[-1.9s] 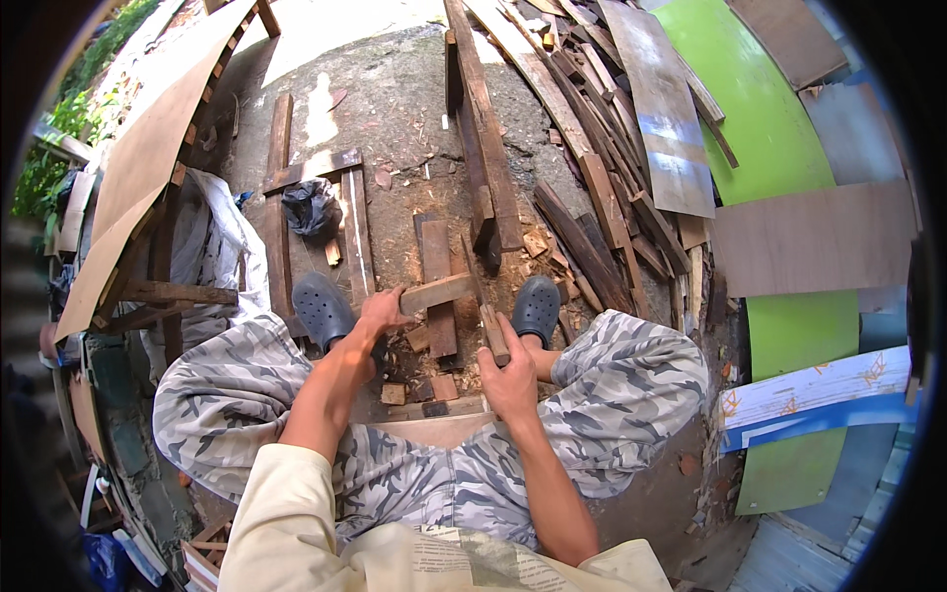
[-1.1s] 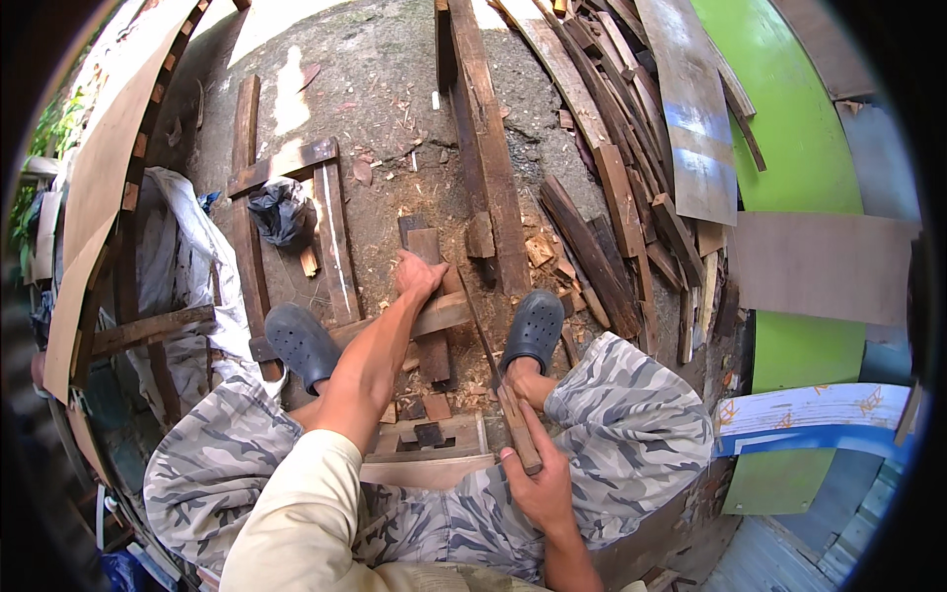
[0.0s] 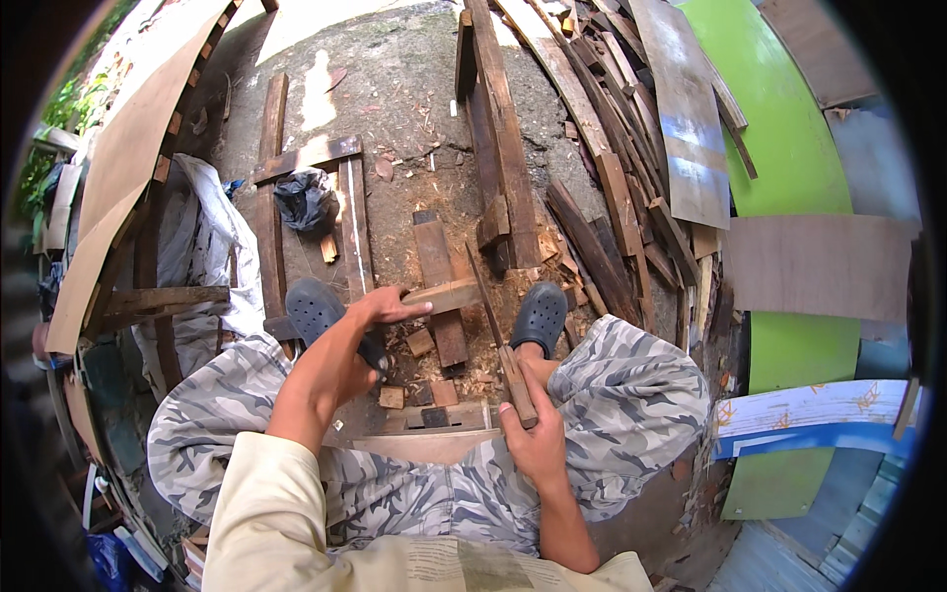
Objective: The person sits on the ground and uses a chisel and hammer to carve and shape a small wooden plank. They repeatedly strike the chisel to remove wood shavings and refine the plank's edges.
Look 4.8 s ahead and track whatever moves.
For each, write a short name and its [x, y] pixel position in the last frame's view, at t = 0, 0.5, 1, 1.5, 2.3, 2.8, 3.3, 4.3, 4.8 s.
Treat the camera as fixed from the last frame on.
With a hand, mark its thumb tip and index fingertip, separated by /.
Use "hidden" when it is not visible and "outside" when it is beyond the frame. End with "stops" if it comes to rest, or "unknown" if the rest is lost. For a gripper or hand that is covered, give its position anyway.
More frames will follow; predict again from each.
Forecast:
light brown wooden beam: [414, 305] [419, 301] [423, 299] [424, 303] [427, 316] [415, 330] [415, 347] [384, 349] [370, 340]
hand saw with wooden handle: [500, 340] [519, 356] [506, 370] [488, 405] [459, 331] [457, 343] [459, 341] [469, 341] [499, 330]
left hand: [429, 311]/[402, 293] [416, 323]/[400, 291] [424, 319]/[411, 290] [428, 320]/[418, 289] [423, 337]/[413, 304] [419, 345]/[403, 301] [419, 356]/[397, 315] [410, 355]/[399, 312] [412, 337]/[411, 293]
right hand: [504, 407]/[521, 365] [517, 410]/[536, 370] [513, 431]/[527, 388] [484, 451]/[500, 411] [456, 383]/[471, 343] [447, 396]/[467, 352] [445, 393]/[463, 353] [470, 383]/[489, 346] [498, 368]/[510, 342]

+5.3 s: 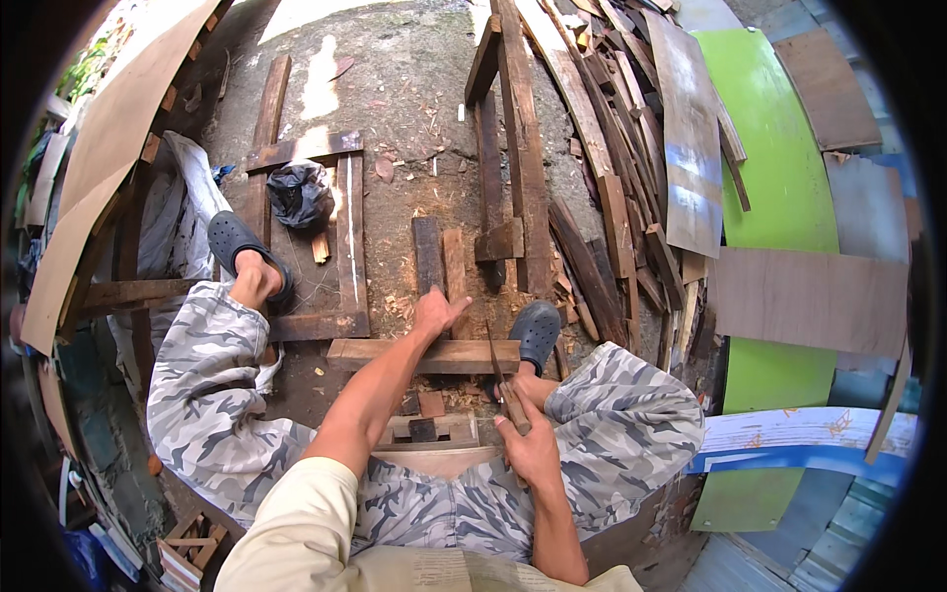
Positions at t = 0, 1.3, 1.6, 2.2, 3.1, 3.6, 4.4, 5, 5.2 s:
light brown wooden beam: [425, 355] [425, 355] [425, 355] [425, 355] [407, 344] [404, 332] [398, 318] [423, 340] [425, 340]
hand saw with wooden handle: [502, 382] [518, 412] [530, 408] [523, 409] [495, 356] [474, 352] [479, 336] [472, 326] [472, 330]
short flat reddish-brown plank: [457, 290] [435, 301] [438, 297] [429, 301] [426, 285] stops
left hand: [470, 303]/[436, 296] [436, 315]/[418, 295] [460, 308]/[408, 276] [447, 311]/[405, 281] [403, 350]/[399, 300] [424, 333]/[416, 283] [444, 322]/[398, 294] [437, 305]/[402, 278] [434, 302]/[401, 280]
right hand: [499, 420]/[516, 387] [517, 461]/[534, 420] [526, 457]/[545, 417] [522, 460]/[539, 423] [491, 400]/[509, 367] [465, 395]/[488, 355] [483, 389]/[496, 351] [466, 375]/[482, 336] [466, 376]/[483, 337]

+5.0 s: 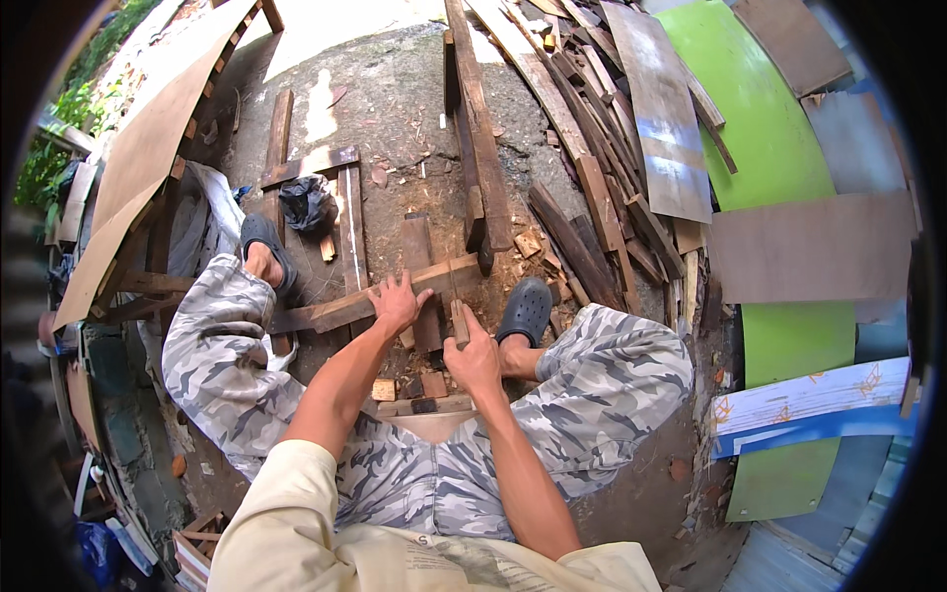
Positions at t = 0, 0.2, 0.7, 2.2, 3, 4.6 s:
light brown wooden beam: [397, 293] [401, 296] [374, 284] [382, 259] [400, 266] [396, 279]
hand saw with wooden handle: [454, 296] [454, 300] [456, 298] [455, 301] [465, 332] [453, 296]
left hand: [433, 293]/[401, 274] [430, 292]/[401, 277] [439, 296]/[404, 282] [435, 304]/[398, 291] [434, 314]/[396, 293] [436, 315]/[400, 295]
right hand: [451, 340]/[466, 307] [452, 341]/[467, 308] [463, 344]/[473, 308] [464, 347]/[473, 310] [466, 379]/[479, 342] [449, 338]/[460, 315]

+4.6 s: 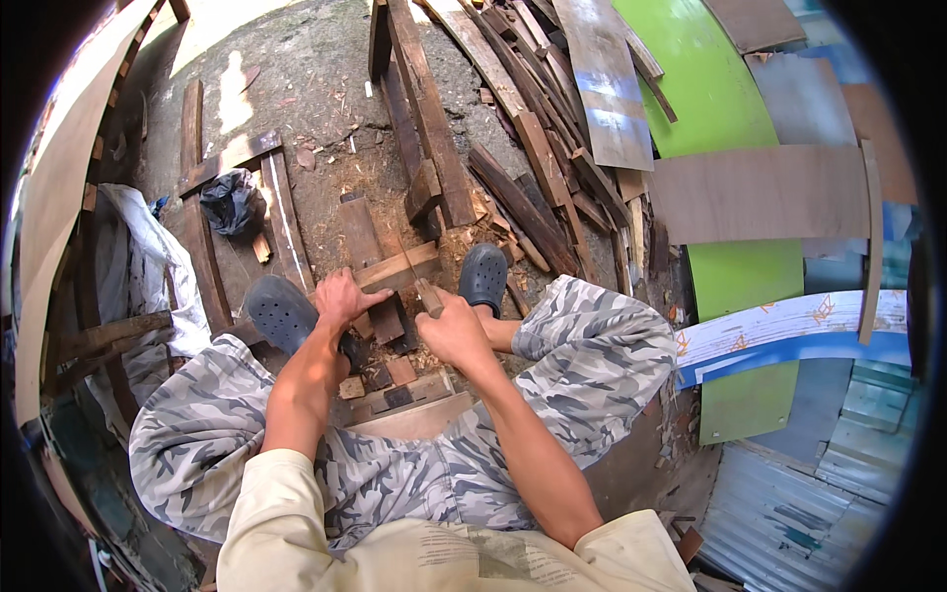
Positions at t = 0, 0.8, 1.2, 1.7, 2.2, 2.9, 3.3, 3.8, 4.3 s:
hand saw with wooden handle: [416, 277] [438, 332] [439, 347] [441, 360] [412, 284] [440, 330] [456, 364] [443, 343] [487, 382]
right hand: [422, 324]/[425, 294] [449, 383]/[455, 335] [445, 406]/[451, 353] [450, 429]/[457, 371] [418, 342]/[430, 304] [451, 375]/[453, 328] [471, 420]/[471, 372] [454, 400]/[458, 352] [507, 447]/[513, 396]

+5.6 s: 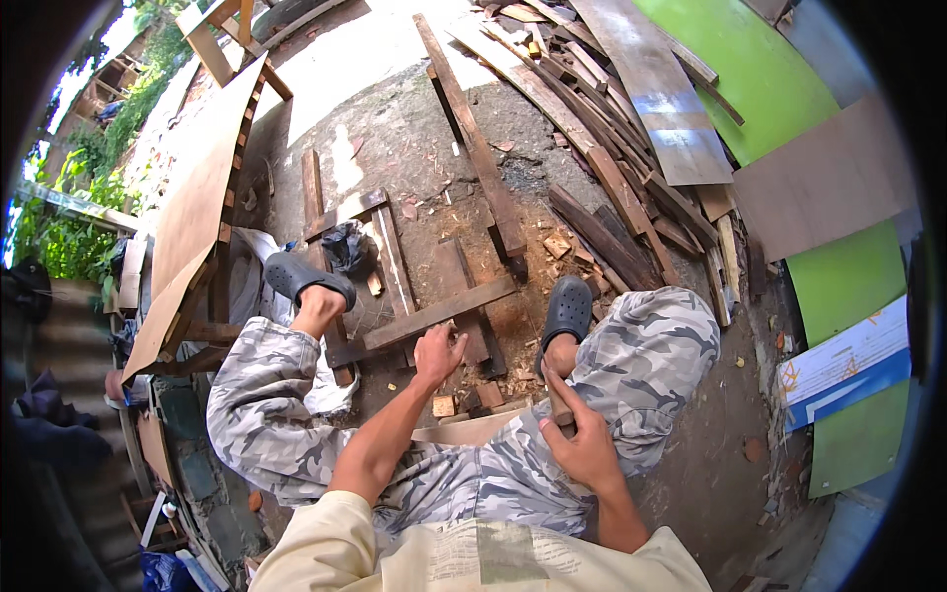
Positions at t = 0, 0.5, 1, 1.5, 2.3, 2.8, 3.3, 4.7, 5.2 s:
light brown wooden beam: [432, 317] [443, 315] [448, 315] [444, 316] [438, 323] [440, 323] [443, 323] [453, 315] [435, 311]
hand saw with wooden handle: [550, 385] [542, 370] [541, 298] [521, 293] stops
machete with wooden handle: [599, 263] [599, 263] [599, 263] [599, 263] [602, 262] [592, 268] [596, 273] [623, 219] [622, 241]
hammer with wooden handle: [603, 321] [603, 321] [603, 321] [603, 321] [603, 321] hidden hidden [589, 309] [581, 328]
left hand: [469, 338]/[455, 330] [479, 319]/[467, 289] [480, 315]/[467, 289] [487, 337]/[458, 291] [483, 351]/[453, 302] unknown
right hand: [543, 424]/[553, 375] [527, 423]/[540, 365] [535, 365]/[521, 326] [564, 339]/[572, 326] [607, 301]/[628, 290] [599, 314]/[614, 305] [610, 323]/[622, 316] [604, 257]/[621, 263] [603, 289]/[614, 295]

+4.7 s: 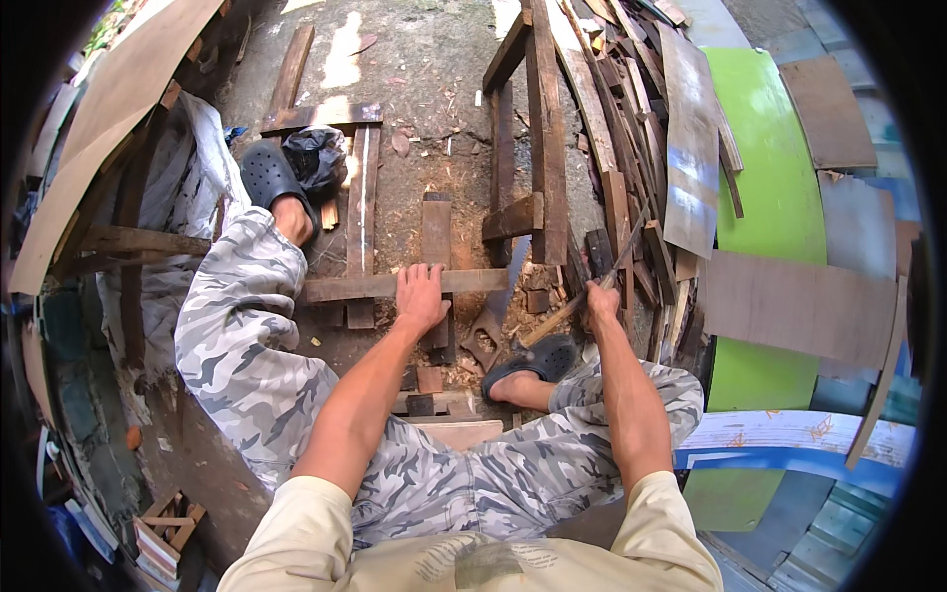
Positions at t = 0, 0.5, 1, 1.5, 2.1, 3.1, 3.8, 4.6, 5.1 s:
light brown wooden beam: [408, 284] [397, 279] [378, 269] [398, 313] [391, 308] [398, 259] [408, 264] [403, 264] [401, 257]
machete with wooden handle: [620, 259] [604, 274] [577, 279] [588, 279] [596, 315] [529, 246] [453, 240] [434, 231] [433, 227]
hammer with wooden handle: [549, 323] [526, 332] [488, 298] [498, 297] [527, 312] stops
left hand: [442, 306]/[428, 266] [419, 295]/[412, 263] [383, 300]/[354, 259] [406, 321]/[404, 290] [387, 320]/[362, 270] [402, 246]/[362, 211] [420, 257]/[376, 214] [402, 220]/[380, 214] [396, 218]/[371, 205]
right hand: [577, 277]/[585, 286] [557, 301]/[562, 308] [531, 291]/[531, 294] [552, 284]/[551, 285] [531, 338]/[538, 335] [478, 322]/[488, 305] [445, 334]/[452, 306] [439, 319]/[443, 296] [424, 309]/[430, 291]

